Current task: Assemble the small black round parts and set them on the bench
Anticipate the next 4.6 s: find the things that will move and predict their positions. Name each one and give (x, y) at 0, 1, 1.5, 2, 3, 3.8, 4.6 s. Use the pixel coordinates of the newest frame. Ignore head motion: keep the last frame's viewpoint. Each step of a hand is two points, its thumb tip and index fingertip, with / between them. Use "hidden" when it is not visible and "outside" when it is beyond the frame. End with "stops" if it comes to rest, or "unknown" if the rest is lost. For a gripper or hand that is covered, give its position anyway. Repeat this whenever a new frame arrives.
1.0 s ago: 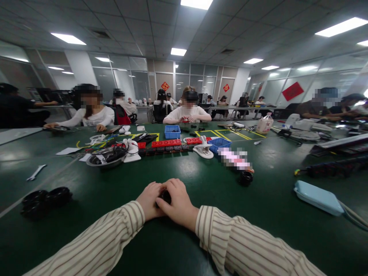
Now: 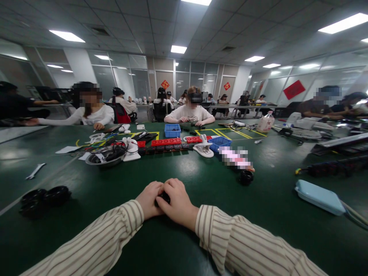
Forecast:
right hand: (159, 199)/(161, 196) (159, 200)/(161, 197) (163, 205)/(157, 204) (158, 200)/(160, 195) (159, 202)/(159, 196) (158, 198)/(160, 194) (157, 200)/(160, 192)

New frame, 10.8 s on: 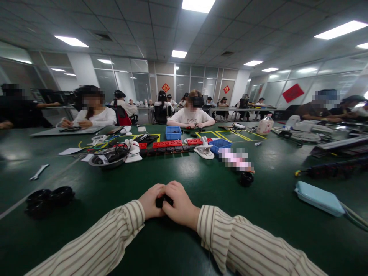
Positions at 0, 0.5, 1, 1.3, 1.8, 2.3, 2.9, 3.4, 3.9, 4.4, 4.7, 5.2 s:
black round housing: (163, 202) (164, 200) (163, 202) (165, 200) (164, 203) (164, 201) (165, 198) (167, 195) (167, 198) (279, 206) (260, 177) (250, 179)
small black round insert: (166, 199) (167, 195) (166, 197) (167, 195) (166, 199) (166, 196) (170, 192) (195, 178) stops
left hand: (166, 209)/(170, 196) (169, 210)/(172, 192) (167, 209)/(171, 194) (169, 210)/(172, 190) (167, 210)/(171, 195) (166, 207)/(170, 195) (167, 206)/(169, 197) (170, 203)/(168, 187) (164, 219)/(164, 185) stops
right hand: (166, 202)/(161, 200) (161, 198)/(163, 192) (165, 201)/(161, 198) (161, 199)/(163, 193) (165, 203)/(160, 199) (162, 200)/(163, 196) (163, 195)/(165, 186) (193, 177)/(199, 178) (162, 203)/(157, 189) (268, 208)/(267, 199) (253, 176)/(258, 172) (246, 177)/(248, 169)

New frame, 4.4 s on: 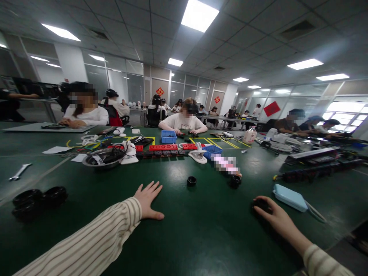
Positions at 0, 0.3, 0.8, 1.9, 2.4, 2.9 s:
black round housing: (262, 205) (246, 180) (239, 181) (247, 182) stops
small black round insert: (191, 181) (191, 181) (191, 181) (271, 192) hidden hidden
right hand: (253, 207)/(252, 199) (241, 179)/(245, 176) (236, 180)/(238, 173) (265, 189)/(264, 187) unknown

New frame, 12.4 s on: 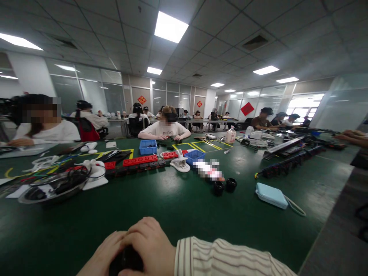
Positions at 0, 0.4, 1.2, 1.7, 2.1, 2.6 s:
right hand: outside/(119, 246) outside/(123, 251) outside/(126, 246) outside/(116, 269) outside/(127, 248) outside/(123, 243)

